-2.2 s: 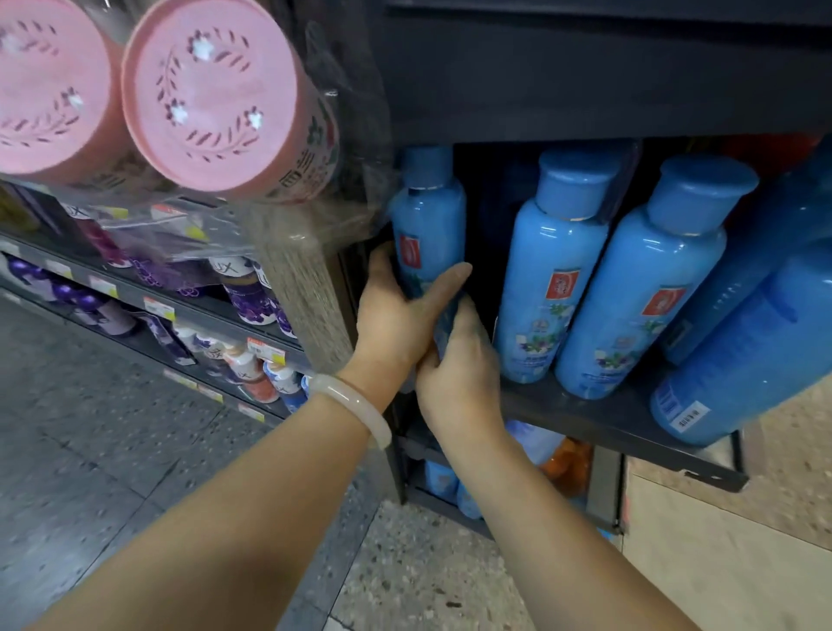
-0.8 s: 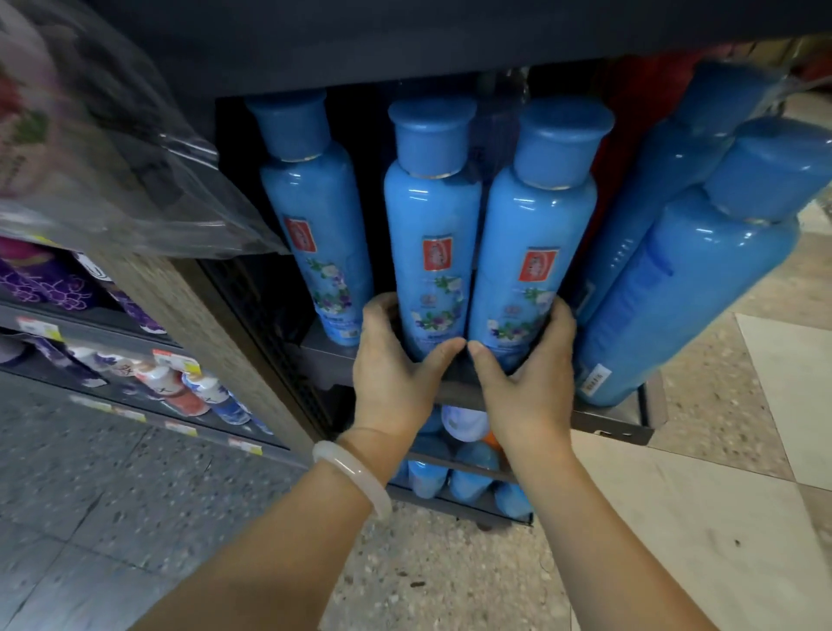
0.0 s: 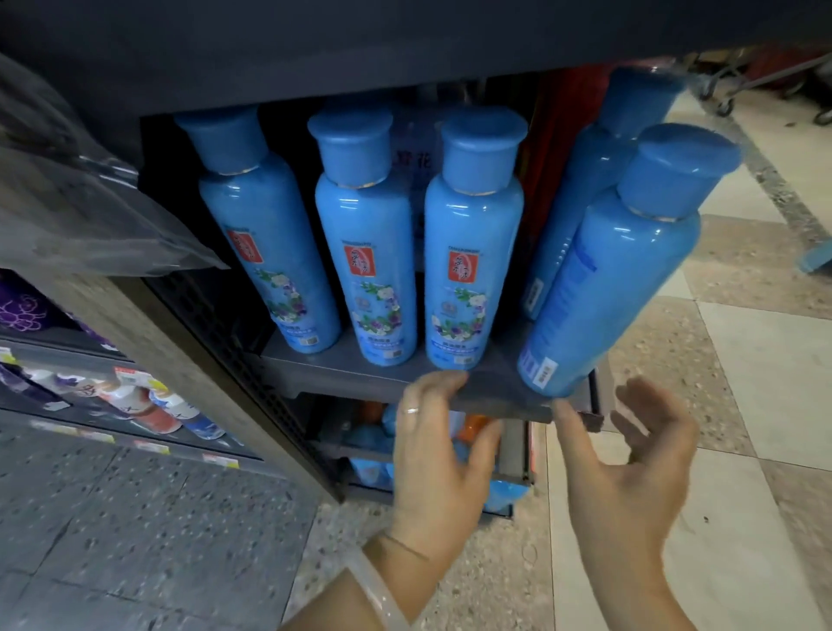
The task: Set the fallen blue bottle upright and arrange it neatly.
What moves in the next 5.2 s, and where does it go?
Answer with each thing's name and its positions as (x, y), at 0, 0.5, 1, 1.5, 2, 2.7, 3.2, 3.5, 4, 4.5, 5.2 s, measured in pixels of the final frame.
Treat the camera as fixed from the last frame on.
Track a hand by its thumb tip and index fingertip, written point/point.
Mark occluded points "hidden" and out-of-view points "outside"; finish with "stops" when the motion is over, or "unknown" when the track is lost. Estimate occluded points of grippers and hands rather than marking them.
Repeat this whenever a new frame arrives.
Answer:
blue bottle with flower label: (618, 267) (592, 261) (570, 260) (561, 266) (550, 257) (573, 301) stops
left hand: (499, 417)/(467, 366) (579, 379)/(544, 326) (576, 377)/(556, 331) (582, 373)/(532, 315) (583, 368)/(528, 325) (545, 406)/(463, 352) (544, 364)/(455, 332) (718, 361)/(612, 346) (712, 285)/(624, 288) (671, 173)/(603, 197) (585, 72)/(572, 75)
right hand: (548, 391)/(628, 368) (540, 362)/(582, 310) (530, 359)/(578, 316) (545, 368)/(577, 297) (534, 364)/(571, 322) (599, 368)/(629, 313) (581, 389)/(604, 328) (750, 335)/(728, 272) (822, 244)/(776, 207) (723, 106)/(691, 99) (584, 55)/(575, 61)

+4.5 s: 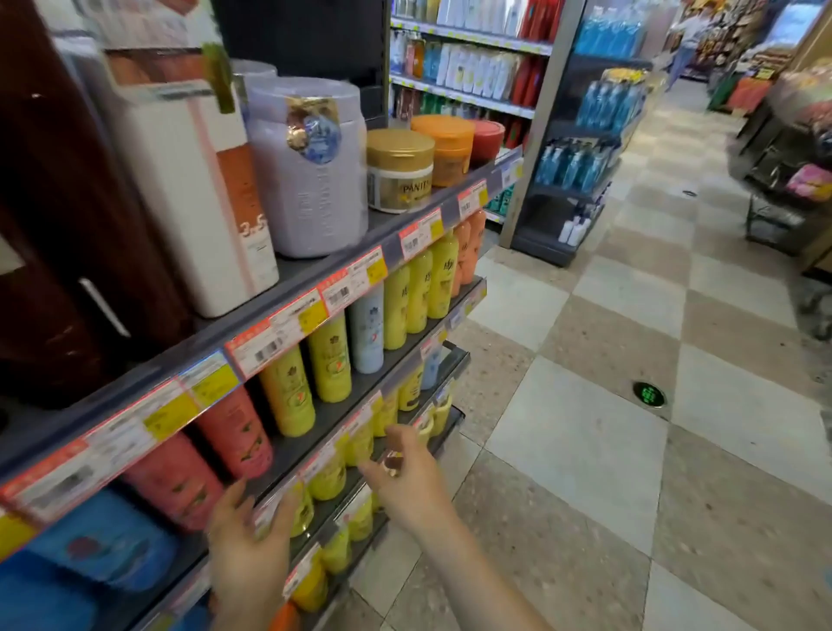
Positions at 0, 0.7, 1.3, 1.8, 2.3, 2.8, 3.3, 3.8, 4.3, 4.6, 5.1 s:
yellow pump bottle: (395, 306) (395, 306) (395, 306) (395, 306) (395, 306) (393, 302) (389, 306) (386, 307) (380, 308) (381, 304) (377, 302)
left hand: (306, 491)/(249, 481) (450, 311)/(441, 309) (442, 310)/(445, 290) (438, 336)/(421, 327) (399, 350)/(374, 369) (385, 338)/(364, 344) (381, 341)/(356, 347) (383, 342)/(352, 350) stops
right hand: (360, 453)/(385, 418) (454, 297)/(450, 297) (437, 299)/(442, 301) (452, 331)/(442, 316) (424, 331)/(419, 318) (401, 324)/(402, 315) (400, 334)/(401, 331) (394, 339)/(395, 322) (392, 341)/(393, 324) (386, 341)/(392, 312) (382, 340)/(391, 314)

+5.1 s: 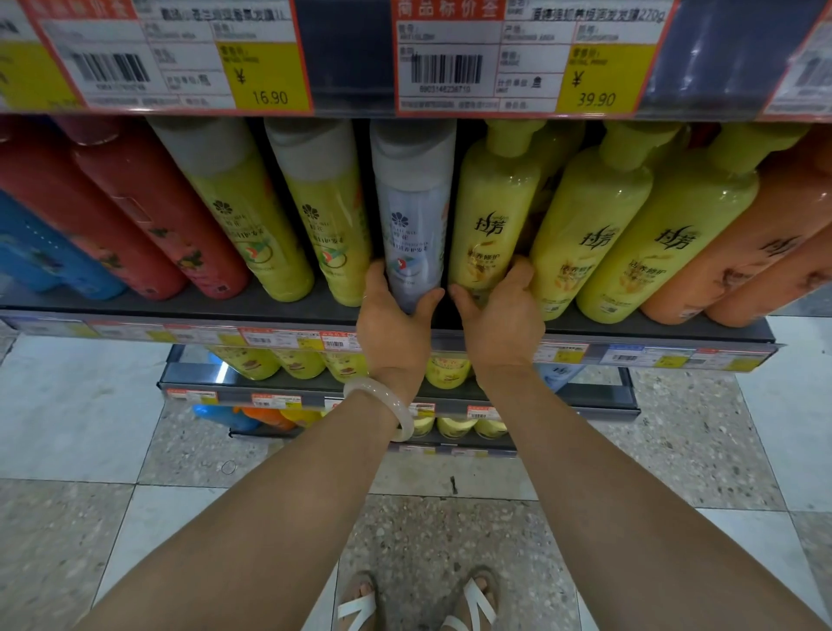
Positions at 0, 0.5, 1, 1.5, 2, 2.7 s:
yellow bottle with white cap: (241, 213) (241, 213) (241, 213) (241, 213) (257, 217) (265, 217)
yellow bottle with white cap: (328, 215) (328, 215) (328, 215) (328, 215) (348, 218) (349, 222)
left hand: (439, 289)/(396, 263) (434, 290)/(401, 265) (429, 292)/(403, 263) (332, 287)/(275, 280) (299, 273)/(262, 248) (301, 271)/(256, 244)
right hand: (453, 281)/(512, 260) (450, 280)/(519, 243) (453, 275)/(513, 249) (407, 330)/(435, 298) (325, 288)/(375, 255) (327, 280)/(382, 258)

